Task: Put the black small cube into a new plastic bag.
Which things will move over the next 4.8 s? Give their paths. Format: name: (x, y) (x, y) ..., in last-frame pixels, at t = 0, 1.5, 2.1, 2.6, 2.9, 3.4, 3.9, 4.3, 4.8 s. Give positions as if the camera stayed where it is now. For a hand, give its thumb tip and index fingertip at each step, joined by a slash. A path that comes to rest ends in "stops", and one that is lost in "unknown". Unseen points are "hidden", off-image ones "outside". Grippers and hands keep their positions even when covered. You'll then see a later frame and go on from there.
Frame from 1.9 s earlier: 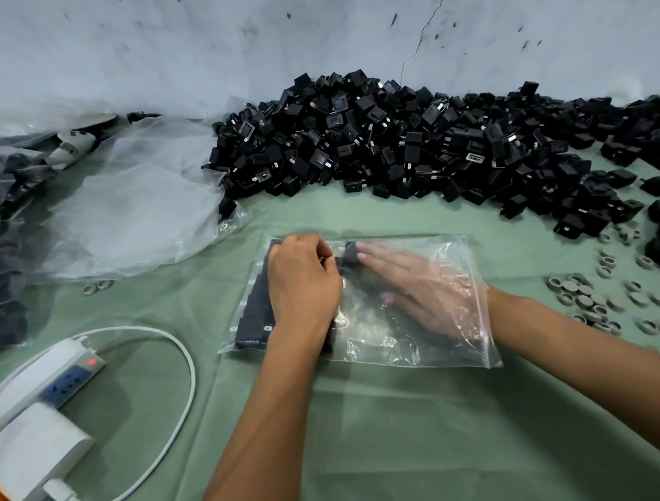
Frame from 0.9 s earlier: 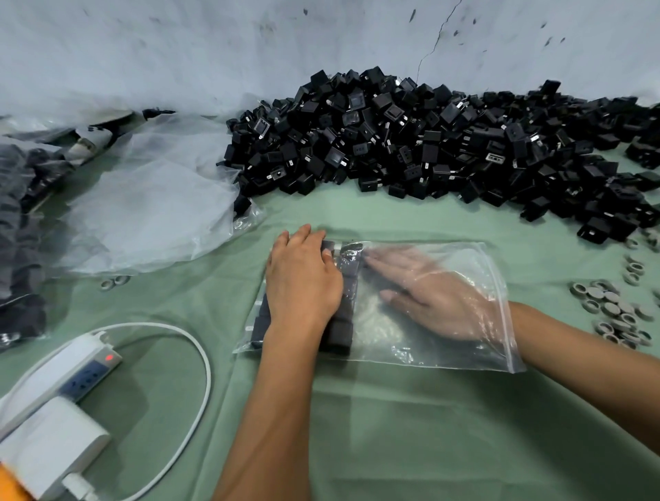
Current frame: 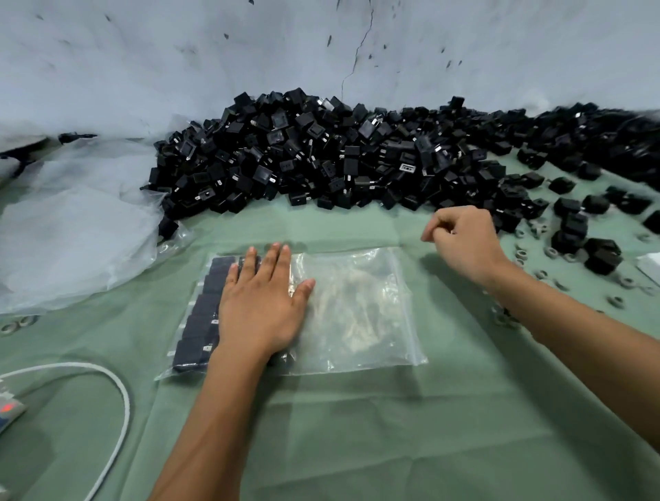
black cube charger: hidden hidden hidden hidden hidden (482, 229) (432, 302) (391, 309) (344, 317)
left hand: (307, 274)/(283, 239) (390, 256)/(387, 254) unknown

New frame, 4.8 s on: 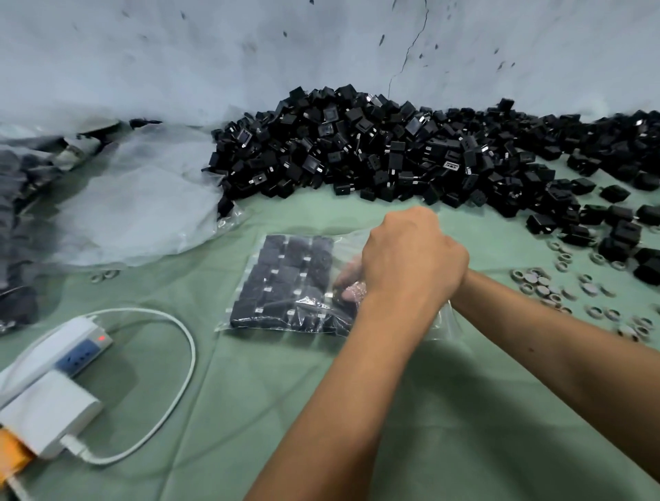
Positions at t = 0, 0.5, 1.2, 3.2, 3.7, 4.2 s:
black cube charger: (384, 295) (343, 299) stops
black cube charger: hidden hidden (428, 190) hidden hidden (344, 277)
left hand: (436, 234)/(428, 241) (430, 246)/(428, 256) (430, 277)/(422, 284) (443, 235)/(438, 249) (447, 236)/(441, 245) (440, 247)/(436, 258)

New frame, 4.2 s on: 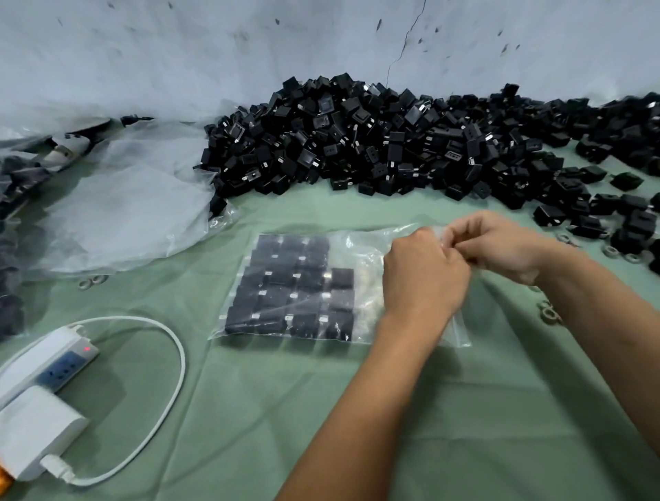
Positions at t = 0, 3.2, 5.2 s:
left hand: (444, 244)/(440, 256) (432, 243)/(426, 260) (443, 237)/(436, 256)
right hand: (452, 257)/(439, 254) (449, 274)/(433, 277) unknown

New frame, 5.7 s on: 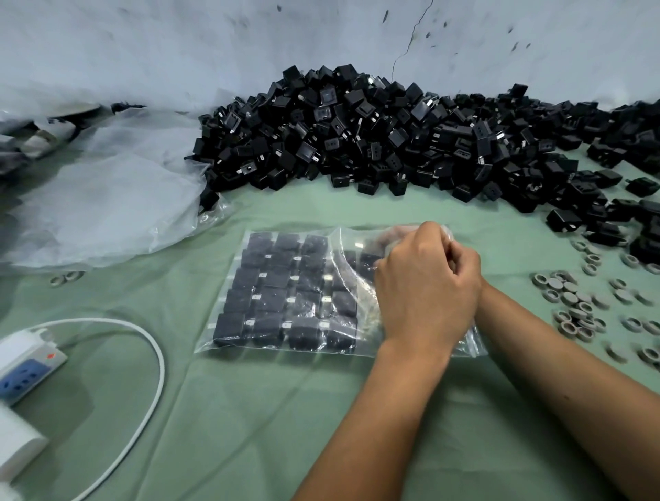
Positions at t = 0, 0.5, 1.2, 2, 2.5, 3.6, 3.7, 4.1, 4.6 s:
black cube charger: hidden (400, 250) (365, 251) (361, 242) (350, 246) (340, 243) stops
black cube charger: hidden hidden hidden hidden hidden (407, 176) (396, 183) (415, 198) (428, 302)
left hand: (455, 243)/(453, 258) (376, 217)/(375, 226) (330, 239)/(335, 227) (343, 234)/(327, 223) (324, 244)/(334, 225) (415, 245)/(386, 207) (440, 254)/(426, 232) (417, 279)/(452, 271) (423, 268)/(432, 259)

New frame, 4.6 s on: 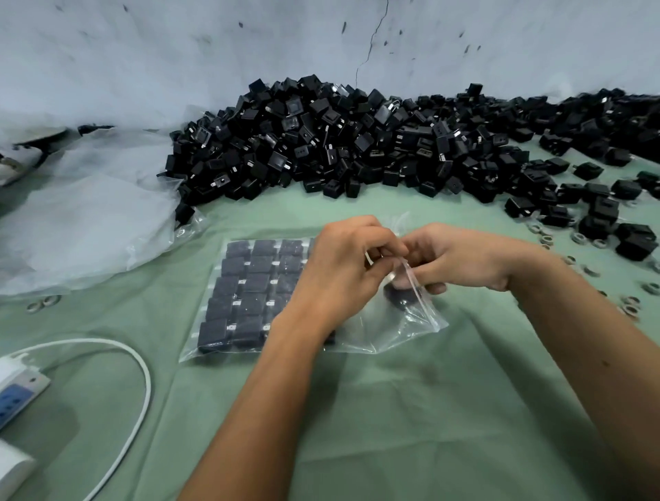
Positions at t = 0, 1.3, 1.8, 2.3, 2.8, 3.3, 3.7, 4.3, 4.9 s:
black cube charger: (399, 292) (342, 335) (351, 323) (358, 313) stops
black cube charger: (352, 189) (352, 189) (352, 189) (360, 186) (426, 226) (407, 249) (365, 285) stops
left hand: (392, 262)/(398, 253) (404, 258)/(410, 253) (400, 276)/(399, 274) (331, 228)/(334, 235) (383, 228)/(427, 228) (399, 231)/(407, 220) (391, 228)/(399, 216) stops
right hand: (391, 281)/(389, 279) (374, 324)/(366, 320) (382, 205)/(388, 207) (351, 199)/(354, 190) (419, 232)/(415, 221) (411, 248)/(401, 248) (361, 278)/(367, 277) (380, 280)/(361, 271) (365, 291)/(356, 281)

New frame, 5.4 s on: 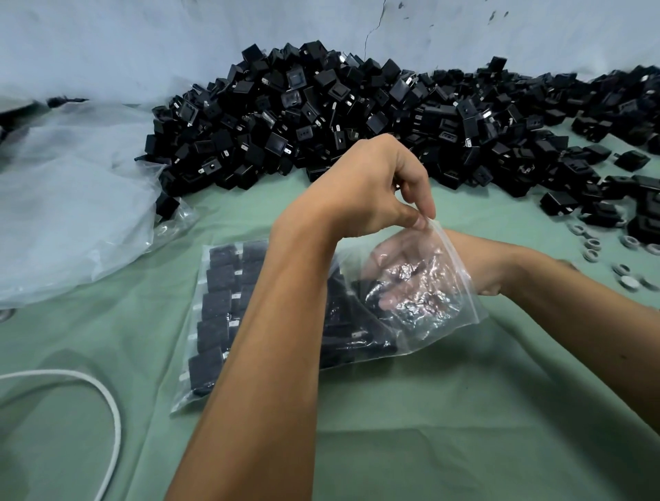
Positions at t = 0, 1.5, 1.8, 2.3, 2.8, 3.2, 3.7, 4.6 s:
clear zip bag of black chargers: (326, 300) (335, 310) (335, 313) (330, 311) (329, 307) stops
black cube charger: (375, 296) (376, 312) stops
black cube charger: (340, 182) (340, 182) (337, 182) (437, 194) (462, 206) (389, 281) (368, 285) (366, 287)
left hand: (425, 228)/(432, 215) (417, 250)/(423, 240) (406, 267)/(414, 260) (405, 257)/(413, 247) (411, 245)/(422, 232) (411, 242)/(420, 232) (416, 238)/(423, 227) (395, 259)/(402, 251)
right hand: (401, 311)/(374, 283) (445, 230)/(448, 231) (342, 182)/(329, 173) (429, 183)/(409, 191) (447, 215)/(446, 197) (388, 275)/(385, 271) (368, 284)/(362, 279) (411, 209)/(409, 189)

